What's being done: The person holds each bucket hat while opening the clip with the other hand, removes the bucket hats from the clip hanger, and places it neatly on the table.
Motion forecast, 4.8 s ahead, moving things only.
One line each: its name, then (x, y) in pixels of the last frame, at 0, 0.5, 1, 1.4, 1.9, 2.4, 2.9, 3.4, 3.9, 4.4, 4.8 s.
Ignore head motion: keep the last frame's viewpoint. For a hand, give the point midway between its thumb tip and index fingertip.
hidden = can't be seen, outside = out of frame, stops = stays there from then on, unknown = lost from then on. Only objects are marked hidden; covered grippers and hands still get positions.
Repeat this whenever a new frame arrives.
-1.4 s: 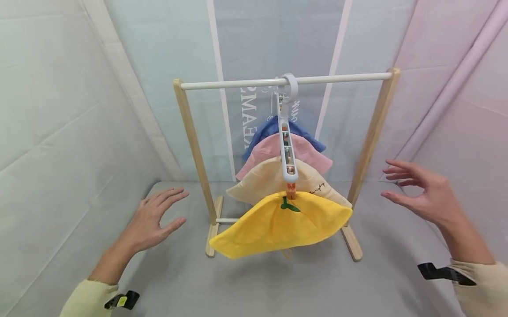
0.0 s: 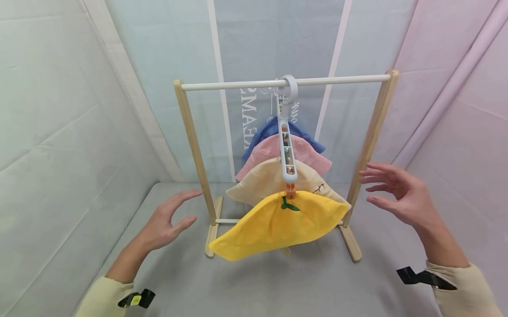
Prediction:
left hand: (199, 207) (209, 208) (217, 207) (224, 207) (230, 207) (233, 207) (236, 208) (242, 209) (247, 214) (252, 225) (256, 231)
right hand: (373, 185) (364, 188) (358, 189) (352, 189) (348, 189) (340, 192) (332, 191) (327, 193) (324, 195) (319, 197) (316, 197)

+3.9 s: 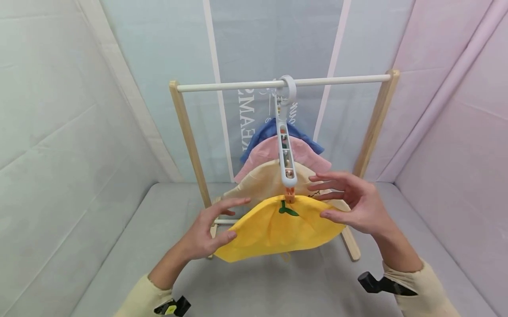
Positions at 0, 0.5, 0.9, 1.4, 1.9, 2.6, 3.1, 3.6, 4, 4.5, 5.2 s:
yellow bucket hat: (280, 228) (280, 228) (282, 229) (281, 227) (281, 228) (281, 226) (277, 222) (275, 223) (274, 222) (268, 222) (262, 223)
left hand: (246, 218) (251, 229) (254, 236) (260, 245) (262, 248) (262, 243) (257, 236) (255, 236) (254, 236) (248, 235) (243, 233)
right hand: (324, 198) (319, 200) (316, 199) (312, 201) (309, 201) (305, 196) (299, 193) (292, 192) (289, 190) (282, 191) (272, 190)

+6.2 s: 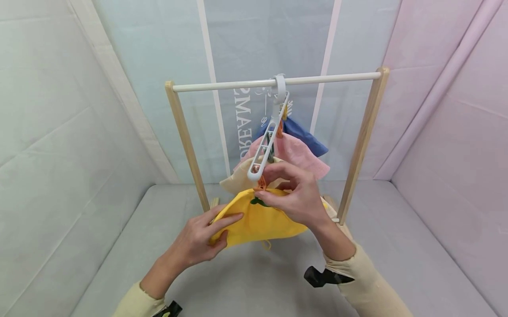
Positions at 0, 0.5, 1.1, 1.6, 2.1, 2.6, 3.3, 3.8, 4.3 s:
left hand: (238, 229) (235, 229) (235, 229) (234, 228) (234, 228) (232, 229) (229, 228) (226, 230) (224, 231)

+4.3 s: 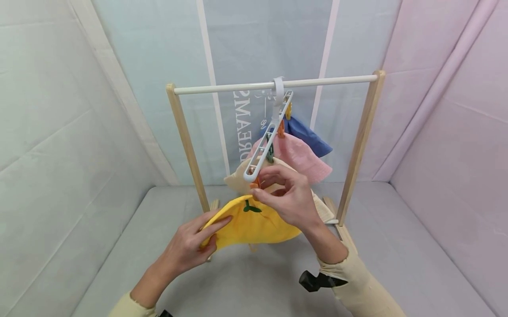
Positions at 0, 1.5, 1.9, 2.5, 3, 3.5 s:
yellow bucket hat: (250, 223) (246, 227) (245, 229) (245, 230) (243, 230) (241, 232)
left hand: (225, 232) (219, 235) (216, 235) (216, 236) (214, 233) (211, 234)

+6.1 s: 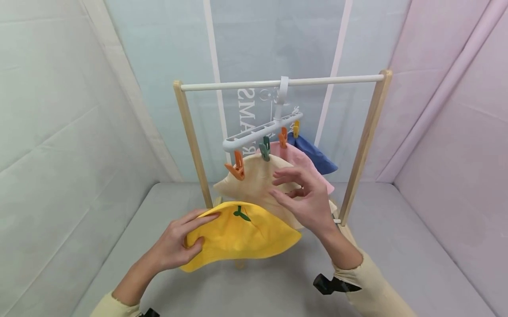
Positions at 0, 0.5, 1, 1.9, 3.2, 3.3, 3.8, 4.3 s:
yellow bucket hat: (239, 233) (234, 236) (229, 236) (219, 237) (214, 239) (215, 240) (216, 246) (216, 250)
left hand: (212, 230) (209, 231) (205, 230) (197, 230) (197, 234) (197, 234) (199, 239) (200, 241)
right hand: (279, 183) (291, 184) (300, 181) (311, 179) (307, 178) (307, 178) (303, 180) (302, 180)

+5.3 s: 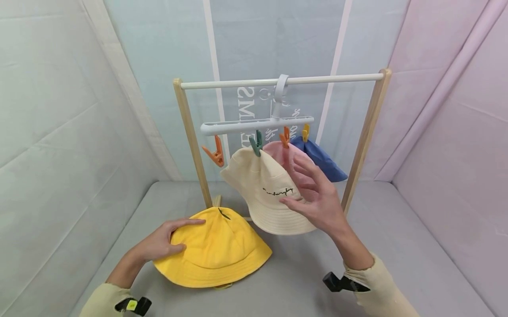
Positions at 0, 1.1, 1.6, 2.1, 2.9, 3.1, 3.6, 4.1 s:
right hand: (293, 180) (282, 177) (278, 181) stops

